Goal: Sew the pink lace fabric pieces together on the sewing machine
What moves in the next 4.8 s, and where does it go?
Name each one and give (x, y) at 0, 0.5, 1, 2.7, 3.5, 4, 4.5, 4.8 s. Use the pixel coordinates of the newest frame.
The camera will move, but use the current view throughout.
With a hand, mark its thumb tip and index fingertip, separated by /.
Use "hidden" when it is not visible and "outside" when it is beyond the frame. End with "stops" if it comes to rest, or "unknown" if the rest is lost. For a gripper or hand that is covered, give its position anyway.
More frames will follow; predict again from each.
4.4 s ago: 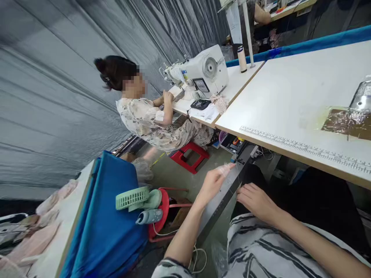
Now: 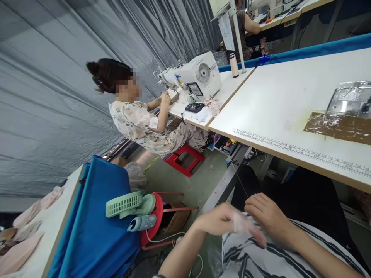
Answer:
tangle of pale pink thread: hidden hidden (227, 202) (215, 215) hidden hidden (257, 92) (289, 85)
small metal bobbin: hidden hidden hidden hidden (241, 138) (269, 124) (294, 112) (294, 112)

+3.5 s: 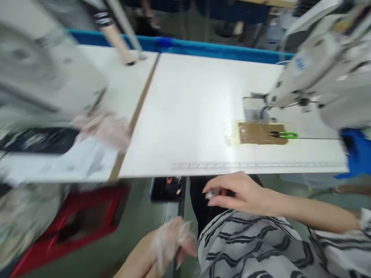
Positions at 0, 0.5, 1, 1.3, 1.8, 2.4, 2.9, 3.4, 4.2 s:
tangle of pale pink thread: hidden hidden (202, 123) (240, 118) (257, 115) hidden hidden hidden hidden
small metal bobbin: (211, 195) (223, 153) (229, 129) stops
green thread snips: (284, 135) (284, 135) (284, 135) (284, 135) (284, 135) (284, 135) (284, 135) (282, 132) (349, 142)
blue cloth: (357, 153) (357, 153) (357, 153) (357, 153) (357, 153) (357, 153) (357, 153) (357, 153) outside
right hand: (210, 208)/(203, 199) (231, 130)/(226, 129) (313, 146)/(305, 143) (303, 144)/(283, 125) (269, 115)/(252, 105) (276, 153)/(261, 143) outside outside outside

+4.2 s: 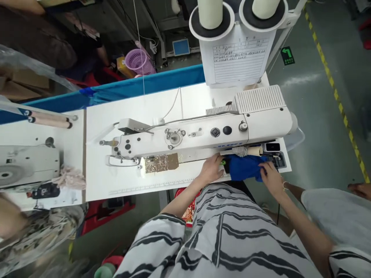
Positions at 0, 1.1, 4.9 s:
white device with black screen and cable: (272, 147) (272, 147) outside
left hand: (224, 170)/(226, 158) (219, 177)/(214, 158) unknown
right hand: (262, 168)/(257, 166) (252, 177)/(244, 167) outside

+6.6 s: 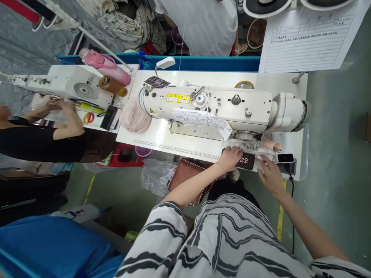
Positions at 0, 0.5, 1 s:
smartphone: (243, 161) (241, 156) (236, 154)
left hand: (237, 165)/(242, 152) (237, 161)/(239, 147) (225, 146)/(224, 142)

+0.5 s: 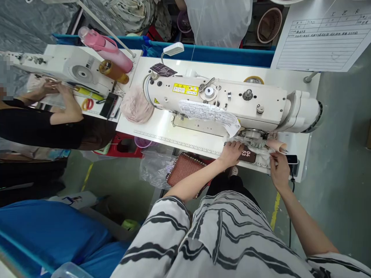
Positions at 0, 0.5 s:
left hand: (239, 159)/(243, 145) (229, 142)/(227, 139)

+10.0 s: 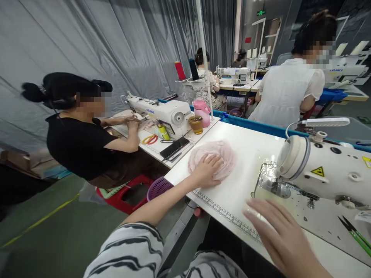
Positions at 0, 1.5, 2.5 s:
bundle of pink lace fabric: (212, 160) (211, 203) (232, 156)
left hand: (220, 182)/(224, 162) (194, 218)/(204, 210) (219, 155)/(224, 147)
right hand: (241, 203)/(227, 195) (211, 178)/(208, 174) unknown

